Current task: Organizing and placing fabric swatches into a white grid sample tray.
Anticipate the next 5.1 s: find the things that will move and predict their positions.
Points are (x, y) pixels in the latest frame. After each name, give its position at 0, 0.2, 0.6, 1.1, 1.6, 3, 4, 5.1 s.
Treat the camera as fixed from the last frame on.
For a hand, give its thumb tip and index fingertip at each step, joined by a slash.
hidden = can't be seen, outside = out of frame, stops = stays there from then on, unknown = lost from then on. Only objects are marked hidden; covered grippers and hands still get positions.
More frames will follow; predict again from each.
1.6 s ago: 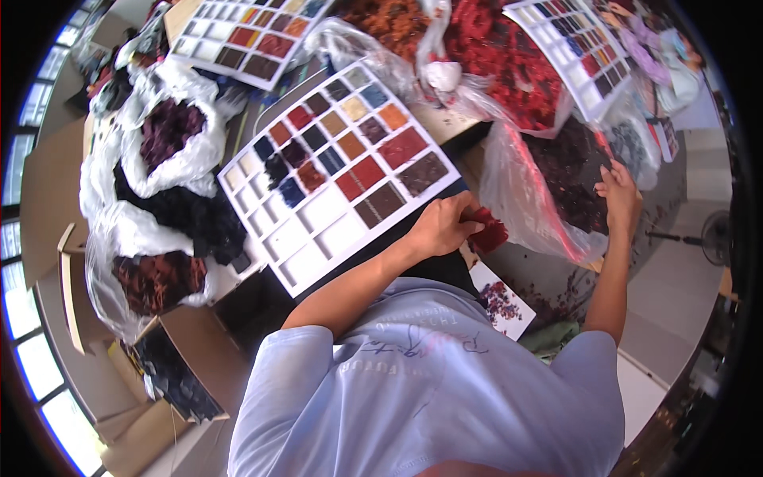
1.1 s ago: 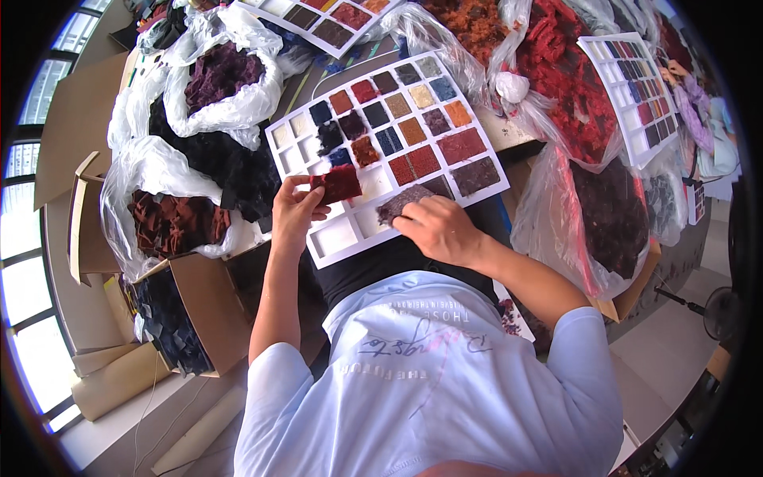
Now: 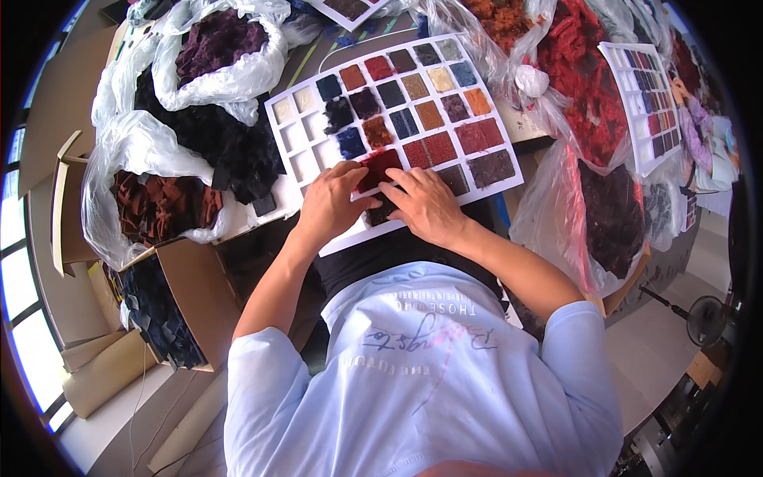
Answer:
white grid sample tray: (391, 137) (391, 137) (391, 128) (436, 141) (603, 115) (654, 106) stops
white grid sample tray with printed lettering: (351, 10) (351, 10) (351, 10) (351, 10) (351, 10) outside (401, 127) (401, 127)
large dark brown fabric swatch: (383, 209) (381, 204) (387, 192) (387, 192) (387, 192) hidden hidden hidden
left hand: (370, 194)/(366, 172) (373, 204)/(369, 177) (303, 195)/(289, 191) (366, 217)/(365, 214) (385, 197)/(386, 198) (374, 219)/(375, 220) (197, 265)/(184, 260) (341, 97)/(338, 103)
right hand: (394, 210)/(390, 194) (393, 206)/(389, 181) (509, 185)/(516, 178) (477, 185)/(478, 161) (643, 185)/(646, 168) outside (450, 146)/(449, 150) (417, 68)/(419, 64)

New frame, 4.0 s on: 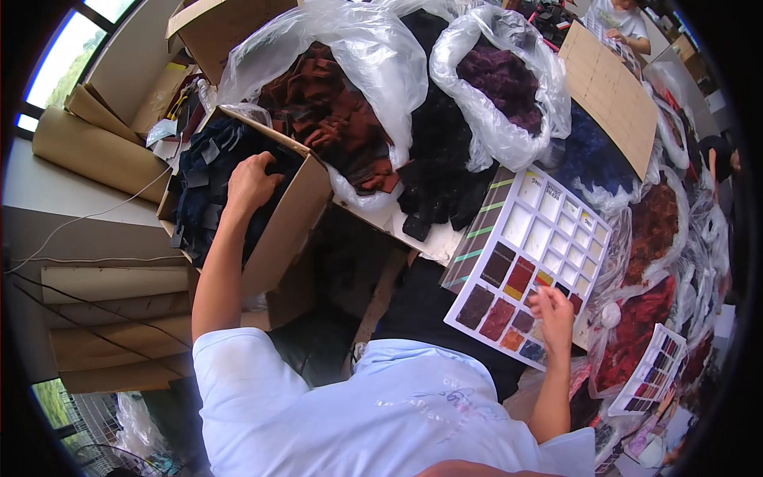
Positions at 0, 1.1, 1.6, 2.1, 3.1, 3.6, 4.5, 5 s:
white grid sample tray with printed lettering: (533, 265) (533, 265) (532, 251) (531, 255) (501, 260) stops
small dark teal fabric swatch: hidden (531, 197) (525, 176) (503, 268) (495, 197) (500, 201) (513, 195) (513, 195)
small rust brown fabric swatch: hidden (576, 216) (590, 239) (587, 281) (516, 205) (515, 208) (528, 205) (528, 205)
left hand: (279, 179)/(271, 162) (507, 197)/(500, 198) (473, 171)/(467, 174) (457, 260)/(451, 260) (469, 195)/(458, 196) (470, 211)/(475, 200) (412, 172)/(417, 162) (402, 184)/(407, 175)
right hand: (538, 293)/(532, 294) (560, 228)/(563, 227) (572, 253)/(577, 246) (578, 288)/(582, 282) (496, 215)/(496, 211) (505, 221)/(503, 217) (512, 154)/(512, 148) (484, 112)/(485, 104)

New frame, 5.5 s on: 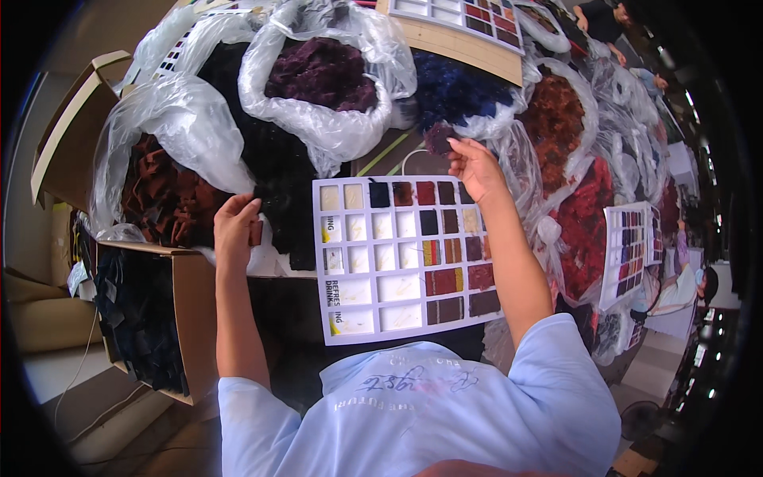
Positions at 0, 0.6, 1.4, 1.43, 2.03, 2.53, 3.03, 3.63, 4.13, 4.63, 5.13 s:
small black furry swatch: (261, 193) (256, 207) (524, 288) (525, 291) (361, 212) (369, 217) (377, 211) (387, 198) stops
small purple furry swatch: (440, 138) (431, 200) (519, 352) (522, 353) (455, 215) (390, 215) (385, 210) (380, 211) (409, 197) stops
small blue furry swatch: hidden hidden hidden hidden hidden hidden hidden (425, 104) (399, 117) (390, 138) (413, 155)
small orange-brown furry swatch: hidden hidden hidden hidden hidden hidden hidden hidden hidden (520, 134) (542, 136)
left hand: (260, 204)/(257, 196) (244, 205)/(241, 198) (511, 278)/(513, 271) (511, 280)/(514, 273) (337, 203)/(336, 201) (357, 203)/(362, 196) (357, 224)/(360, 216) (394, 126)/(396, 116) (371, 129)/(371, 117) (359, 152)/(359, 141) (379, 163)/(377, 159)
right hand: (448, 141)/(450, 141) (434, 201)/(433, 196) (514, 351)/(517, 350) (515, 355)/(519, 354) (453, 224)/(458, 218) (399, 224)/(398, 224) (385, 226)/(379, 223) (375, 230)/(369, 230) (527, 142)/(532, 142) (517, 132)/(520, 133) (535, 140)/(541, 142)

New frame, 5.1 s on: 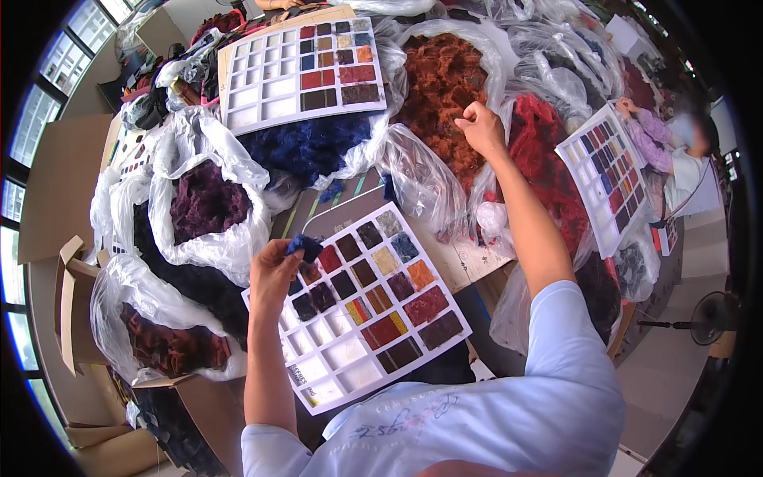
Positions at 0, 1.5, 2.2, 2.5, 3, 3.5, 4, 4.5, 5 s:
small blue furry swatch: (305, 248) (317, 312) (315, 320) stops
small orange-brown furry swatch: (457, 120) (331, 302) (327, 315) (334, 313) stops
large red fabric swatch: hidden hidden (500, 170) (496, 217) (459, 291) (426, 256) (430, 243) (359, 256) (346, 315)
large dark brown fabric swatch: hidden hidden hidden hidden hidden hidden (574, 278) (485, 258) (383, 328)
left hand: (299, 252)/(298, 247) (314, 317)/(315, 308) (321, 302)/(316, 297) (453, 267)/(444, 261) (485, 289)/(485, 283) (453, 259)/(455, 253) (451, 247)/(453, 243) (344, 288)/(349, 277) (319, 343)/(321, 337)
right hand: (457, 123)/(466, 121) (337, 304)/(339, 303) (511, 168)/(511, 174) (522, 236)/(527, 236) (538, 301)/(543, 294) (550, 286)/(555, 285) (592, 288)/(594, 286) (510, 285)/(510, 276) (384, 349)/(384, 342)

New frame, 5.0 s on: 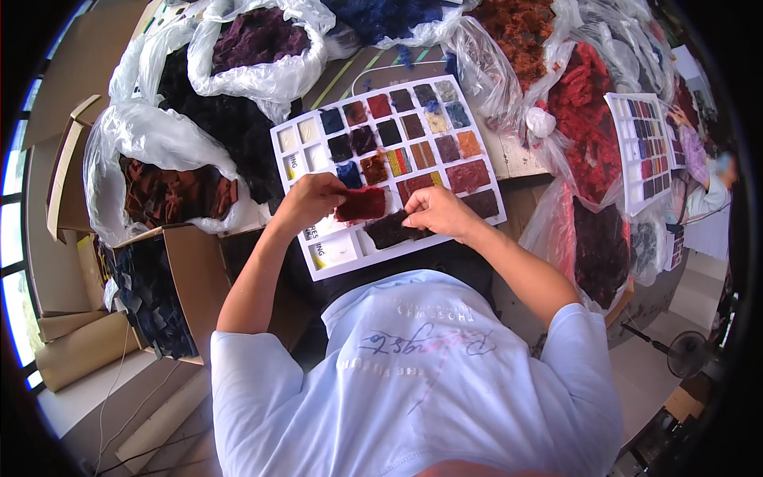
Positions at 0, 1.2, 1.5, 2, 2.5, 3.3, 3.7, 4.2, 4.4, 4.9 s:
white grid sample tray with printed lettering: (385, 173) (395, 167) (431, 174) (490, 144) (622, 178) (651, 151) stops
white grid sample tray: outside outside outside outside outside outside (418, 132) (408, 133) stops
large red fabric swatch: (360, 204) (373, 189) (417, 182) (417, 182) (417, 182) (417, 182) hidden hidden hidden hidden
large dark brown fabric swatch: (392, 229) (442, 203) (442, 203) (442, 203) (442, 203) (442, 203) hidden hidden hidden hidden
left hand: (340, 200)/(344, 196) (310, 209)/(311, 209) (356, 231)/(363, 227) (354, 149)/(353, 162) outside/(344, 0) (362, 31)/(361, 30) (437, 218)/(440, 216) (179, 264)/(171, 257) (192, 261)/(181, 257) (199, 274)/(194, 273)
right hand: (407, 223)/(409, 218) (411, 207)/(417, 193) (499, 216)/(481, 206) (537, 189)/(531, 164) (682, 237)/(684, 218) (601, 161)/(593, 150) (530, 180)/(518, 171) (478, 123)/(475, 115) (275, 160)/(275, 152) (232, 205)/(238, 195)

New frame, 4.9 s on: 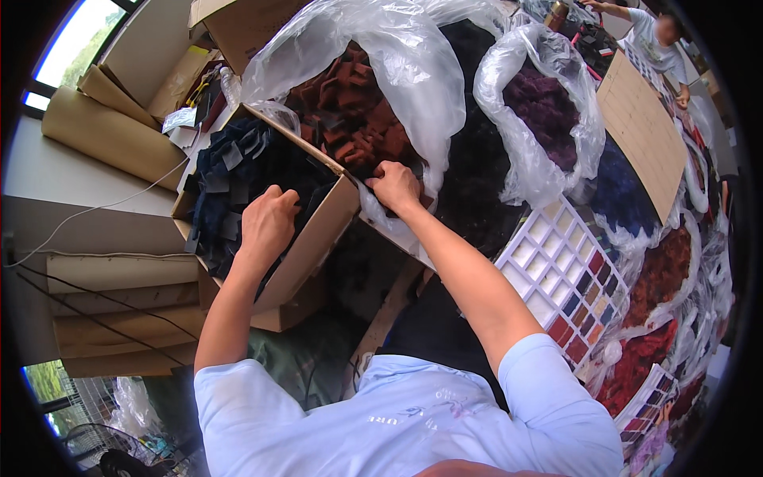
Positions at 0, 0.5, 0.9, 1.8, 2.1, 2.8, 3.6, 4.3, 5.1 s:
small dark teal fabric swatch: hidden (339, 209) (539, 219) (555, 218) (556, 225) (569, 227) stops
small rust brown fabric swatch: (373, 174) (453, 198) (580, 234) (564, 228) (565, 234) (575, 236) (572, 234) stops
small black furry swatch: hidden hidden hidden hidden hidden hidden (425, 187) (451, 194) (521, 229)
small purple furry swatch: hidden hidden hidden hidden hidden hidden (534, 143) (590, 262) (530, 241)
left hand: (296, 207)/(293, 202) (314, 222)/(311, 210) (515, 207)/(513, 199) (531, 217)/(541, 211) (530, 227)/(540, 222) (462, 187)/(460, 184) (432, 203)/(423, 177) (452, 200)/(451, 189) (513, 226)/(515, 219)
right hand: (368, 181)/(379, 177) (453, 208)/(455, 199) (573, 247)/(575, 241) (553, 238)/(552, 228) (553, 246)/(549, 234) (565, 250)/(558, 239) (542, 151)/(539, 143) (594, 263)/(594, 260) (531, 245)/(532, 237)

